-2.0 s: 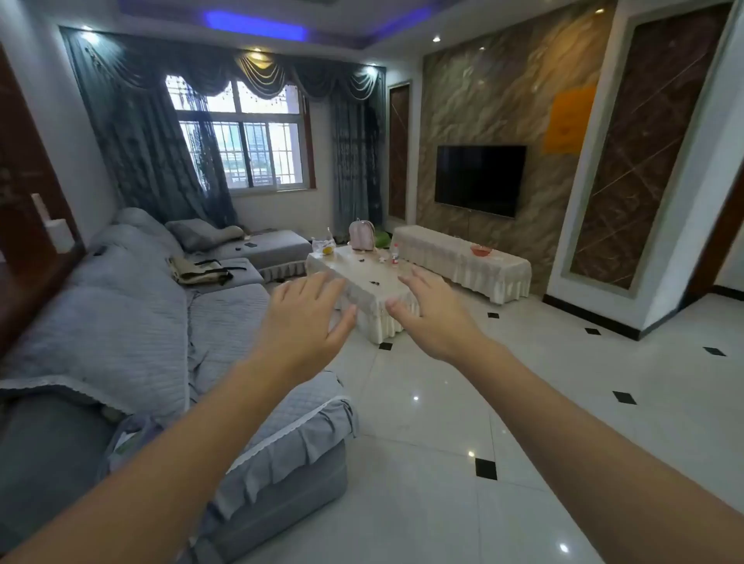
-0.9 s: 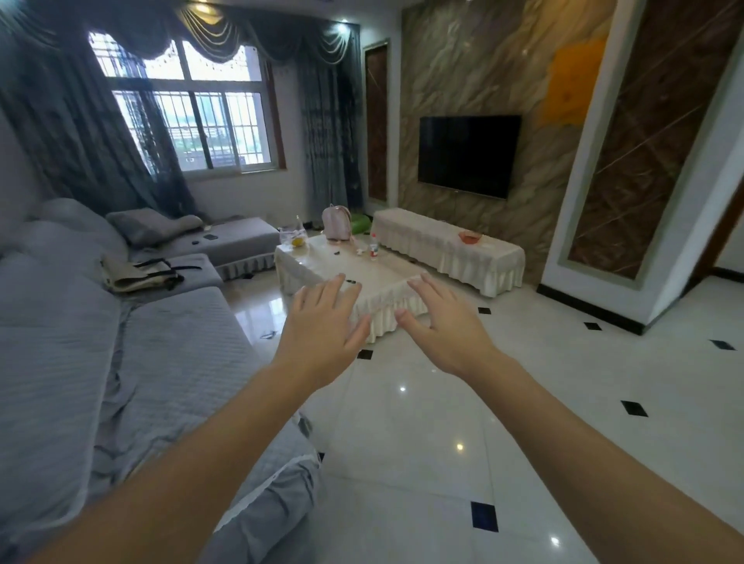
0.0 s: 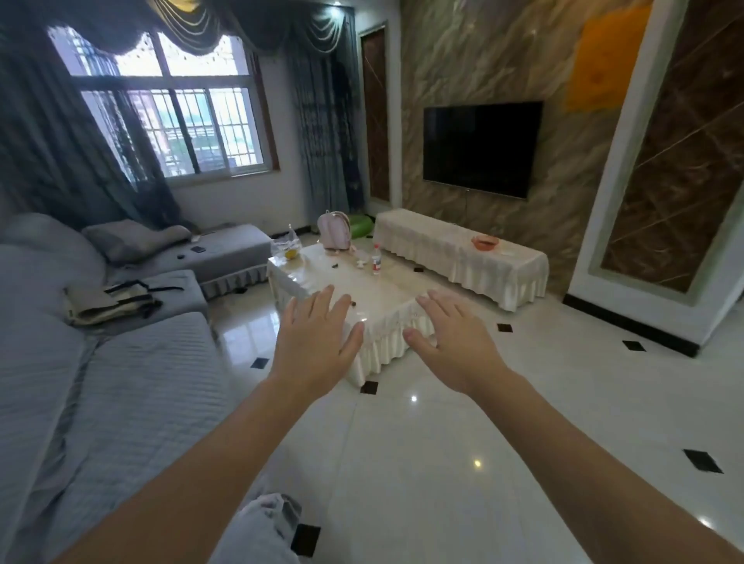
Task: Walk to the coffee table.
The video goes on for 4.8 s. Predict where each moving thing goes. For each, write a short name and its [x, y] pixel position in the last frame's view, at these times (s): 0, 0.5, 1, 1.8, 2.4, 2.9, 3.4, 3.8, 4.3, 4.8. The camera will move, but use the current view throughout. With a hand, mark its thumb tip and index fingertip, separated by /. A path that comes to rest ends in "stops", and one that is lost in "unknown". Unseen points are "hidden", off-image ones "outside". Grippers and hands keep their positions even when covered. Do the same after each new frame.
left hand: [358, 321]/[345, 295] [343, 291]/[330, 277] [314, 281]/[308, 274] [286, 257]/[278, 254] [252, 240]/[247, 238] [270, 225]/[268, 223] [292, 210]/[290, 209] [311, 207]/[310, 206] [331, 207]/[335, 208] [335, 211]/[340, 211]
right hand: [407, 325]/[419, 293] [369, 289]/[376, 268] [331, 281]/[341, 267] [299, 257]/[303, 249] [263, 242]/[269, 236] [276, 225]/[282, 221] [299, 212]/[305, 211] [319, 208]/[327, 208] [339, 208]/[349, 210] [344, 216]/[354, 218]

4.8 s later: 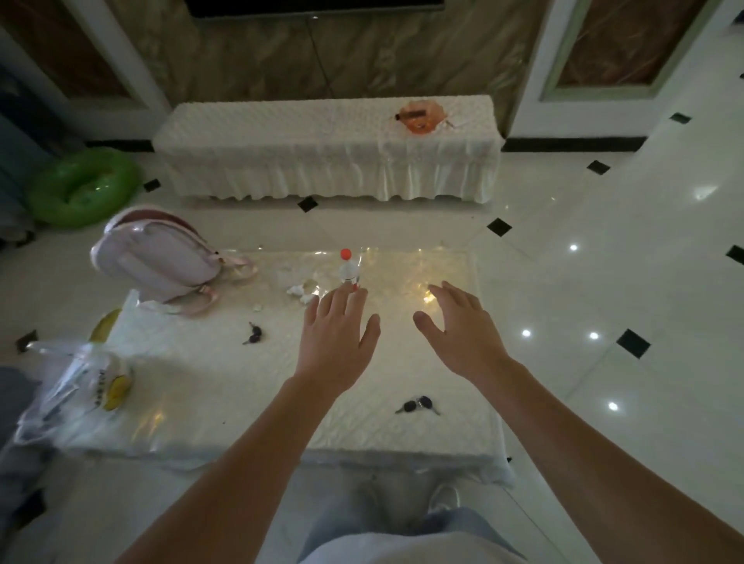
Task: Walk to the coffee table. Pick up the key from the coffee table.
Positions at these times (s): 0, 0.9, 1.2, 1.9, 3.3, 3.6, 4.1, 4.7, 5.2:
black-headed keys on a ring: [417, 405] [417, 405] [417, 405] [411, 405] [309, 364] [285, 344] [282, 348] [280, 351] [280, 364]
black-headed keys on a ring: [255, 334] [255, 334] [255, 334] [255, 334] [255, 334] [255, 334] [255, 334] [261, 349] [257, 368]
left hand: [373, 314]/[362, 292] [321, 334]/[323, 315] [361, 364]/[361, 347] [383, 409]/[381, 394] [272, 369]/[271, 356] [251, 353]/[249, 342] [251, 346]/[255, 322] [258, 348]/[255, 345] [256, 368]/[252, 367]
right hand: [419, 311]/[432, 283] [373, 345]/[397, 331] [403, 370]/[421, 359] [413, 410]/[418, 394] [304, 363]/[303, 360] [279, 344]/[278, 341] [277, 345]/[276, 344] [274, 350]/[274, 348] [274, 363]/[273, 362]

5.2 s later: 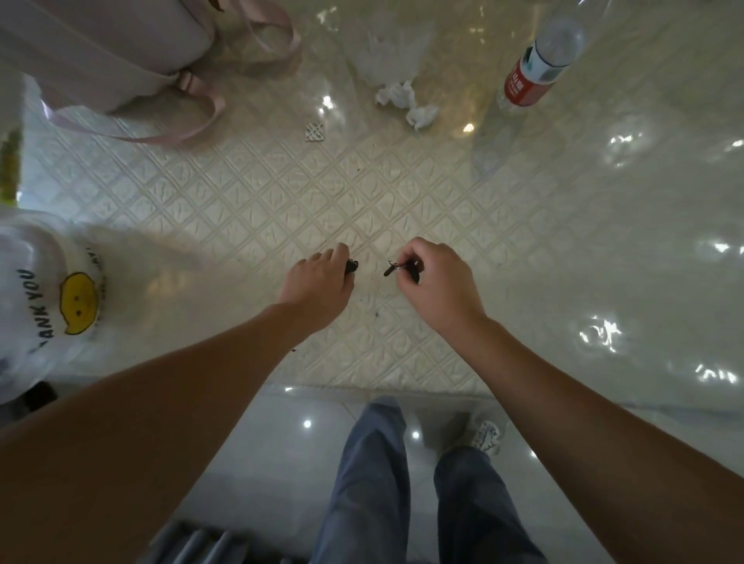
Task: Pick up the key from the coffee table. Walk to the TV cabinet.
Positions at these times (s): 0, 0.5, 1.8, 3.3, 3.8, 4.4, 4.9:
black-headed keys on a ring: [406, 266] [481, 315] hidden hidden hidden hidden hidden
black-headed keys on a ring: [350, 266] [414, 307] hidden hidden hidden hidden hidden
left hand: [352, 269]/[342, 266] [424, 314]/[411, 303] unknown
right hand: [402, 269]/[401, 266] [477, 320]/[478, 312] unknown

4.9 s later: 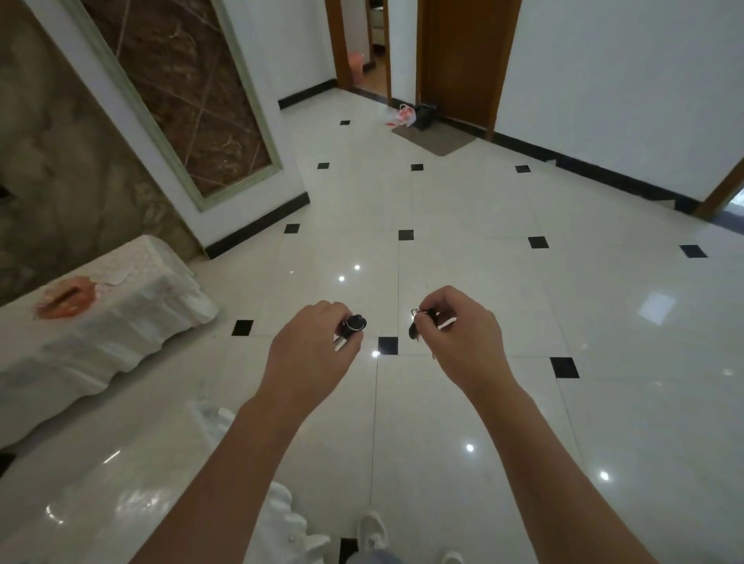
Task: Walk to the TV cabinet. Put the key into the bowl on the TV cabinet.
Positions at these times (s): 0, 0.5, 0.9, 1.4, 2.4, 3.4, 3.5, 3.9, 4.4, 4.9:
black-headed keys on a ring: [422, 321] [343, 235] [298, 196] [253, 165] [70, 194] outside outside outside outside [7, 239]
black-headed keys on a ring: [352, 326] [307, 242] [266, 203] [225, 174] [33, 214] outside outside outside outside outside
left hand: [357, 331]/[350, 331] [311, 244]/[306, 245] [269, 204]/[264, 204] [229, 171]/[224, 172] [34, 211]/[27, 213] outside outside outside outside outside
right hand: [422, 316]/[422, 315] [341, 238]/[337, 232] [295, 197]/[292, 193] [249, 166]/[246, 164] [66, 196]/[63, 194] outside outside outside outside [4, 241]/[2, 241]

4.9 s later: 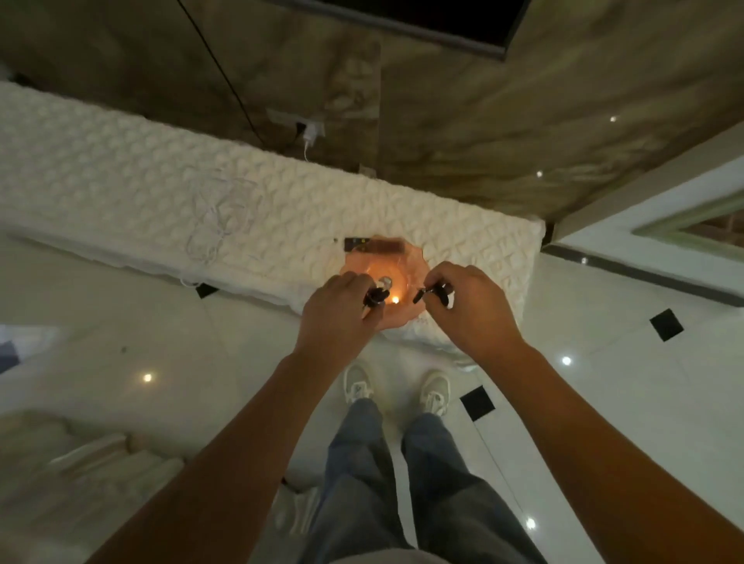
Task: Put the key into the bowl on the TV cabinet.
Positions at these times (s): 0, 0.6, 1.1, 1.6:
black-headed keys on a ring: [435, 291] [408, 294] [415, 295] [410, 302]
black-headed keys on a ring: [375, 297] [377, 305] [387, 307] [385, 291]
right hand: [428, 292]/[425, 283] [405, 296]/[404, 290] [411, 295]/[409, 290] [408, 303]/[405, 298]

